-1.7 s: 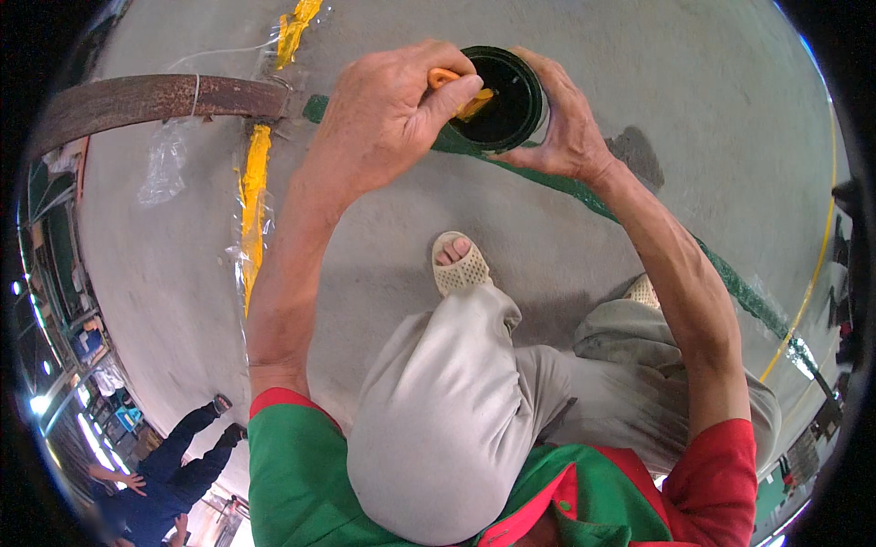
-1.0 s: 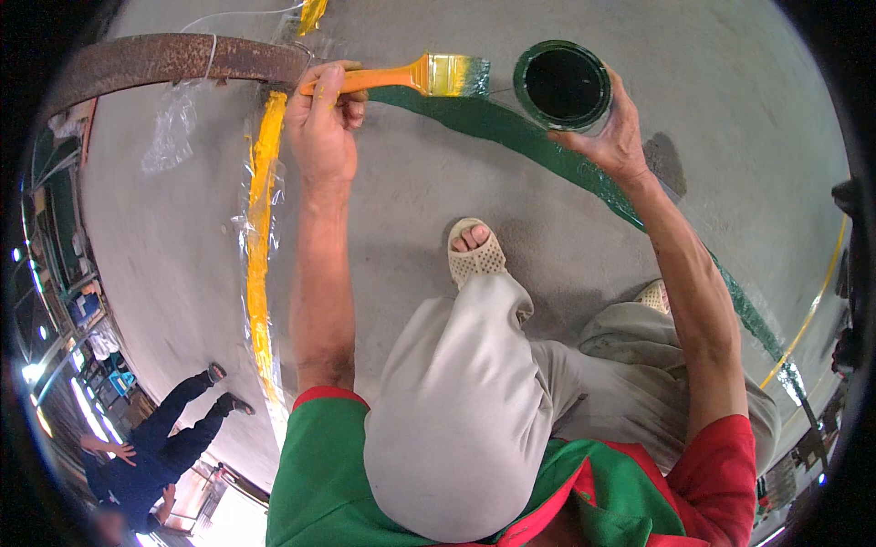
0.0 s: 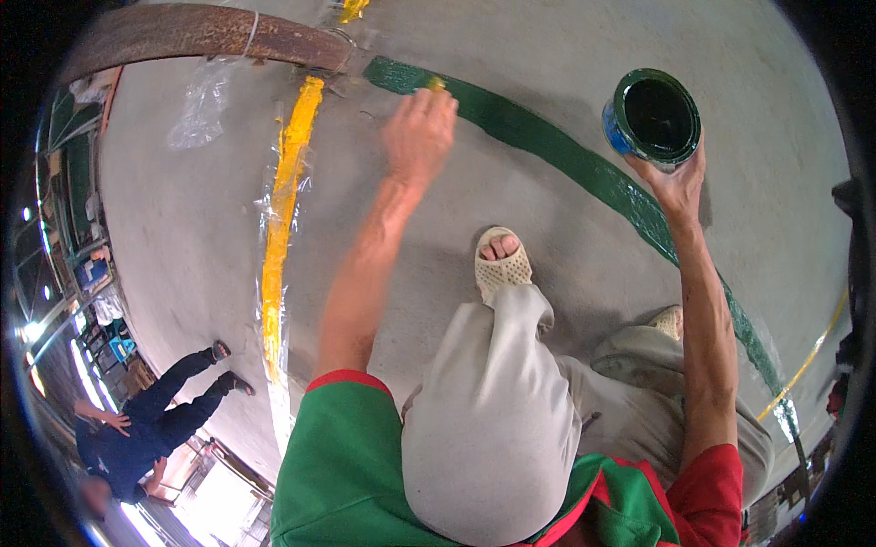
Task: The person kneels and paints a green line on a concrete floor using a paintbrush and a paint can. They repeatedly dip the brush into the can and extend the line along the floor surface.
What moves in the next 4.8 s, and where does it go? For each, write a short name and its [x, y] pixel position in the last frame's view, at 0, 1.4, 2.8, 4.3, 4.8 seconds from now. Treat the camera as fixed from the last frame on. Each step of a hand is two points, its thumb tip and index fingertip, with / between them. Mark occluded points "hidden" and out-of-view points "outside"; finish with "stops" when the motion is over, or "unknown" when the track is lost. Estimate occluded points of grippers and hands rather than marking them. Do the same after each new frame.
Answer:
orange-handled paintbrush: [435, 86] [459, 94] [682, 258] [702, 278] [818, 226]
can of green paint: [652, 119] [691, 123] [719, 359] [722, 379] [784, 349]
left hand: [452, 103]/[444, 97] [472, 117]/[466, 107] [684, 265]/[684, 258] [690, 275]/[691, 284] [847, 217]/[833, 185]
right hand: [627, 152]/[670, 105] [661, 156]/[705, 113] [699, 365]/[739, 350] [707, 373]/[735, 382] [763, 350]/[797, 353]

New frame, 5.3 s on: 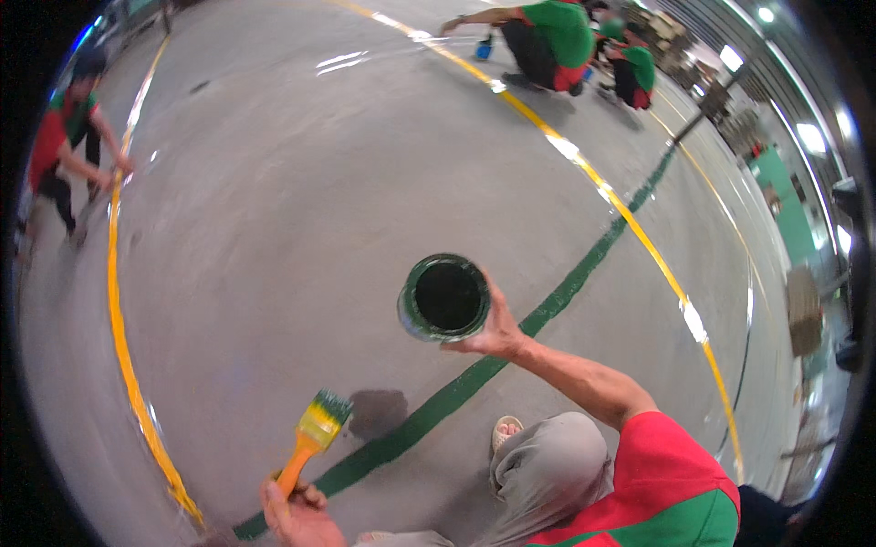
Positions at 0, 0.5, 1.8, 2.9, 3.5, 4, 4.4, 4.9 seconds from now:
orange-handled paintbrush: [308, 442] [325, 453] outside outside outside outside outside outside
can of green paint: [445, 298] [512, 313] [738, 77] outside outside outside outside outside
left hand: [266, 481]/[279, 471] [293, 493]/[302, 480] outside outside outside outside outside outside
right hand: [442, 346]/[453, 268] [508, 396]/[508, 310] [763, 122]/[733, 68] outside outside outside outside outside

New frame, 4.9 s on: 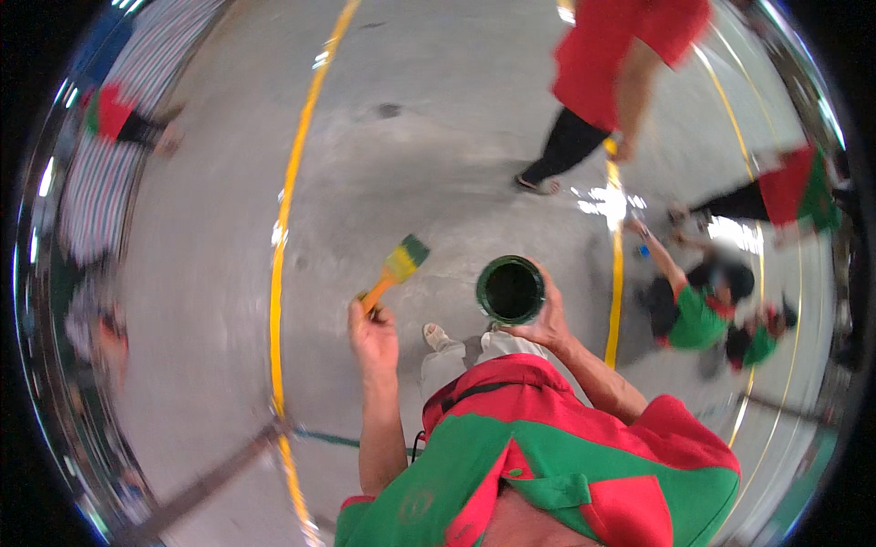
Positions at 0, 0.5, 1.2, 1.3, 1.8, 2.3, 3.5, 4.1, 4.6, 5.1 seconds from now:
orange-handled paintbrush: [389, 278] [412, 266] [420, 274] [420, 274] [414, 267] [398, 258] [409, 243] [404, 235] [406, 238] [397, 239]
can of green paint: [512, 291] [513, 337] [523, 333] [524, 332] [539, 338] [537, 344] [508, 394] [512, 388] [514, 391] [521, 381]
left hand: [352, 304]/[363, 294] [369, 271]/[384, 271] [372, 280]/[386, 279] [373, 280]/[387, 279] [366, 278]/[380, 275] [353, 271]/[368, 266] [370, 235]/[386, 245] [364, 231]/[382, 237] [364, 232]/[384, 239] [357, 239]/[375, 243]
right hand: [500, 325]/[525, 261] [485, 359]/[541, 323] [494, 353]/[547, 317] [493, 352]/[546, 315] [509, 355]/[560, 324] [504, 360]/[561, 329] [472, 394]/[542, 400] [477, 390]/[547, 394] [479, 393]/[548, 397] [485, 388]/[554, 383]

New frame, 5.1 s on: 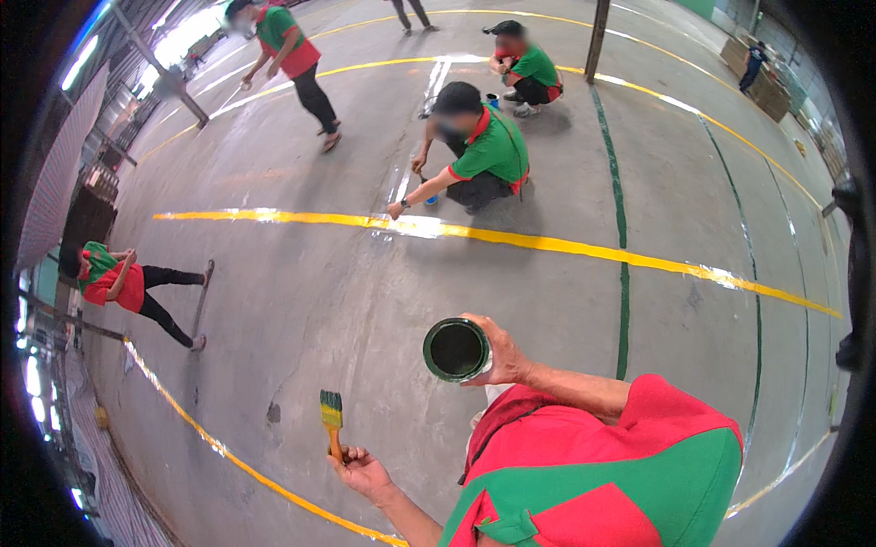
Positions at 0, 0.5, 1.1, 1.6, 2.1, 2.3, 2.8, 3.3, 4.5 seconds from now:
orange-handled paintbrush: [333, 427] [343, 432] [350, 432] [351, 430] [350, 429] [351, 430] [350, 429] [351, 429] [347, 436]
can of green paint: [457, 350] [455, 340] [437, 322] [429, 320] [429, 319] [428, 317] [426, 319] [428, 322] [425, 337]
left hand: [324, 456]/[333, 444] [337, 466]/[343, 455] [350, 467]/[352, 455] [354, 467]/[354, 456] [355, 467]/[355, 456] [355, 467]/[355, 456] [354, 467]/[354, 456] [355, 467]/[356, 456] [345, 470]/[350, 458]
right hand: [462, 383]/[462, 319] [462, 372]/[452, 313] [448, 350]/[429, 301] [443, 349]/[422, 303] [443, 346]/[423, 304] [443, 345]/[422, 303] [442, 347]/[421, 304] [442, 349]/[420, 306] [441, 365]/[417, 312]

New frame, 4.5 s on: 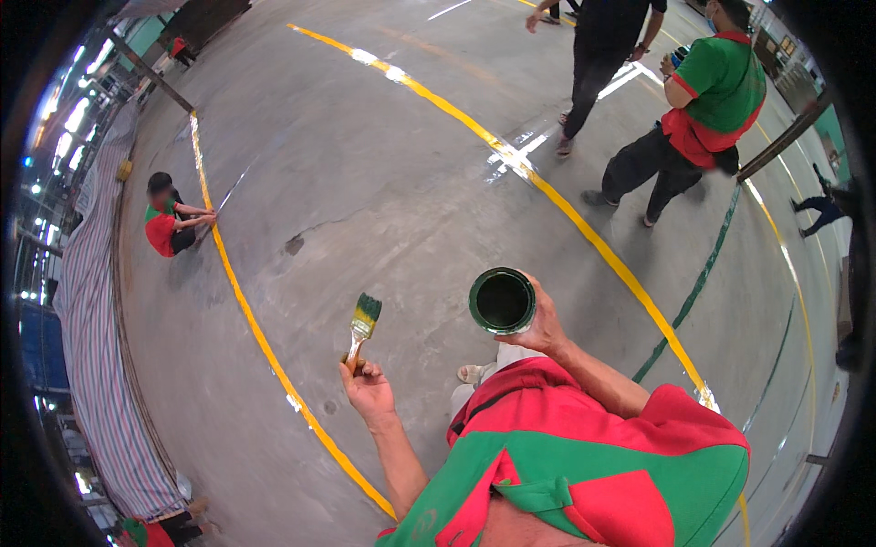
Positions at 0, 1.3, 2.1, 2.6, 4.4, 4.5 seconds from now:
orange-handled paintbrush: [359, 335] [385, 325] stops
can of green paint: [502, 301] [487, 311] stops
left hand: [335, 366]/[347, 357] [343, 343]/[361, 341] stops
right hand: [496, 336]/[511, 274] [471, 350]/[509, 283] [476, 345]/[512, 282] stops

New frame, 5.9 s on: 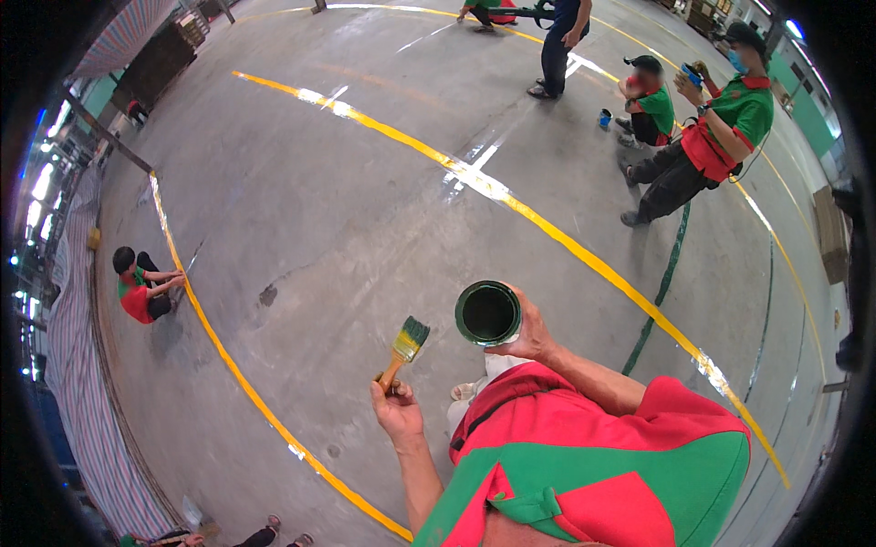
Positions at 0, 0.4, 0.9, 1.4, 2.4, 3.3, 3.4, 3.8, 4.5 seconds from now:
orange-handled paintbrush: [398, 358] [399, 359] [402, 361] [403, 362] [405, 364] [403, 367] [403, 367] [399, 366] [438, 354]

